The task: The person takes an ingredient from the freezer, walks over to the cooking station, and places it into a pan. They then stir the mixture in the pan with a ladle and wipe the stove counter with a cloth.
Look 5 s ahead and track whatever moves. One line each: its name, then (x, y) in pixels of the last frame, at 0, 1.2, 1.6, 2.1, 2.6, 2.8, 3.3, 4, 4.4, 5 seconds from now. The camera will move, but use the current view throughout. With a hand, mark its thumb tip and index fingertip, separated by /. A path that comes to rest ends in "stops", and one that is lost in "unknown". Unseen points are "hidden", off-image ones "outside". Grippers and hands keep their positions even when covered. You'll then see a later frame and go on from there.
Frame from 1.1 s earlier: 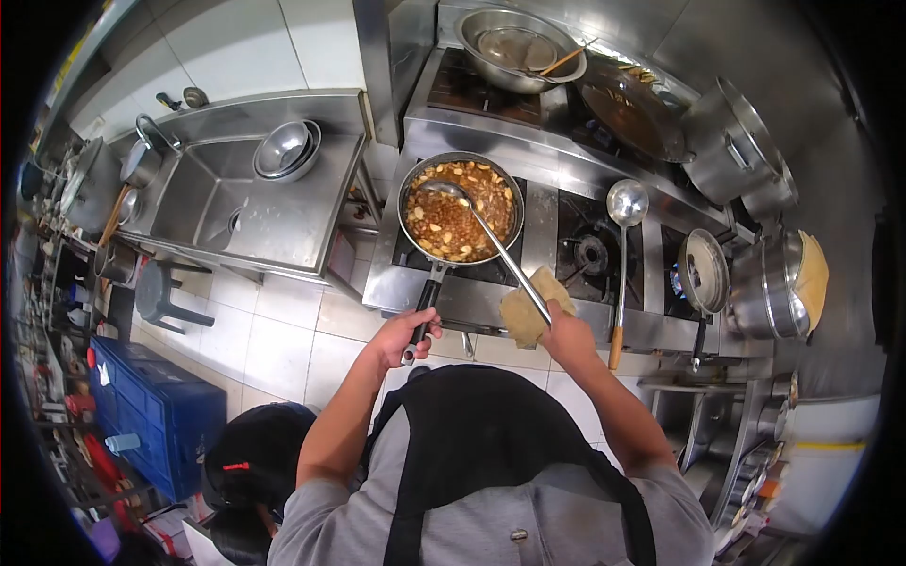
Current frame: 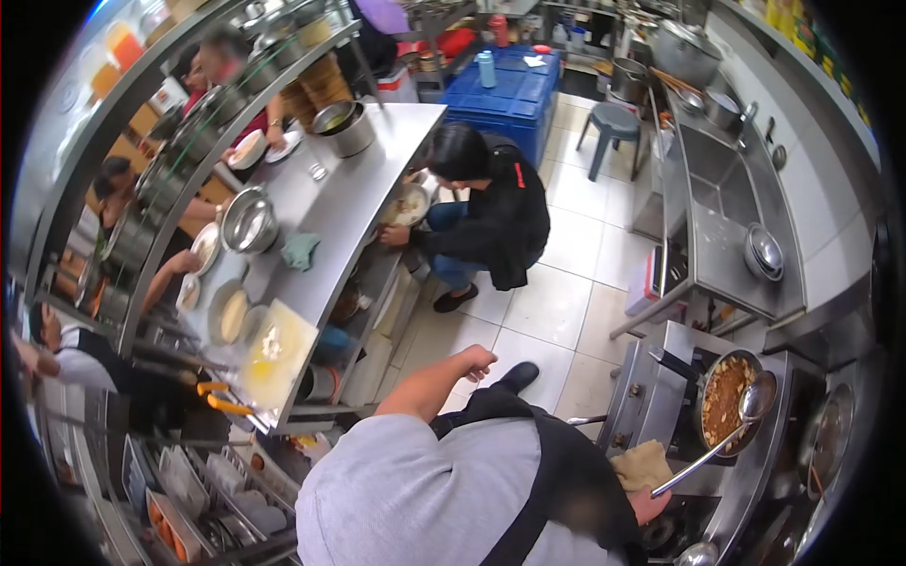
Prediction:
steel ladle with dark wooden handle: (712, 451) (712, 471) (693, 464) (691, 470) (695, 463) (691, 460) (692, 452) (690, 442) stops
steel ladle with light wooden handle: (694, 558) (694, 558) (694, 558) (694, 558) (694, 558) (694, 558) (694, 558) (641, 559) outside outside
tan cleaning cloth: (641, 466) (641, 466) (641, 466) (641, 466) (641, 466) (641, 466) (654, 490) (602, 502) (564, 494) (634, 558)
left hand: (499, 358)/(495, 366) (433, 354)/(431, 353) (450, 366)/(448, 366) (449, 364)/(447, 364) (454, 370)/(450, 367) (493, 395)/(492, 386) (637, 510)/(651, 507) (606, 503)/(618, 500) (570, 499)/(578, 496) (606, 551)/(629, 550)
right hand: (651, 489)/(665, 482) (664, 510)/(673, 510) (665, 483)/(664, 487) (665, 491)/(663, 497) (634, 505)/(644, 504) (637, 493)/(644, 493) (668, 487)/(658, 486) (597, 554)/(592, 557) outside (640, 565)/(646, 565)

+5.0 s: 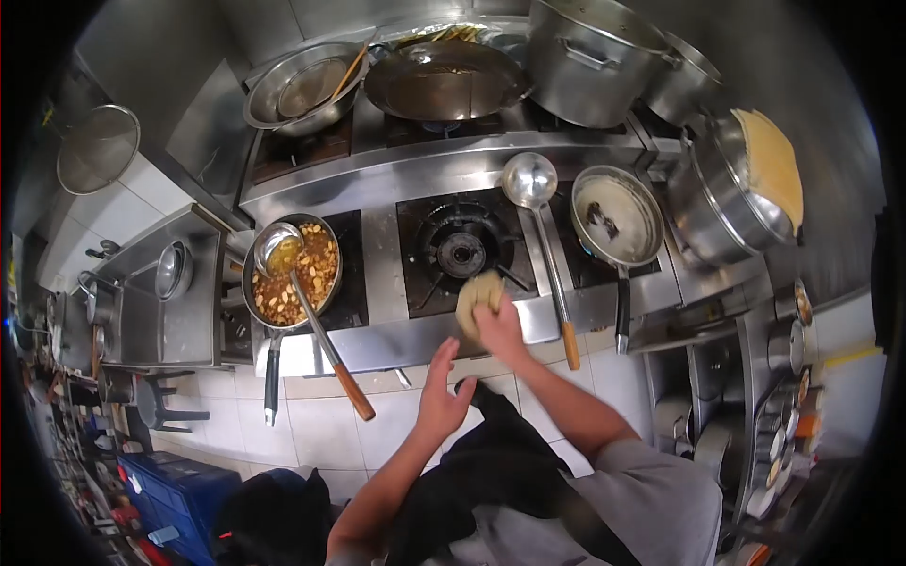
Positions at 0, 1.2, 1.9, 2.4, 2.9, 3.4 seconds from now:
tan cleaning cloth: (480, 300) (401, 331) stops
dark wok with metal handle: (403, 378) (403, 378) (403, 378) (403, 378) (374, 360) (370, 385)
left hand: (467, 379)/(456, 350) (424, 470)/(421, 467) outside outside outside outside
right hand: (477, 304)/(479, 288) (399, 352)/(396, 342) (430, 508)/(433, 496) (420, 495)/(424, 486) (394, 389)/(403, 386) (402, 414)/(408, 415)

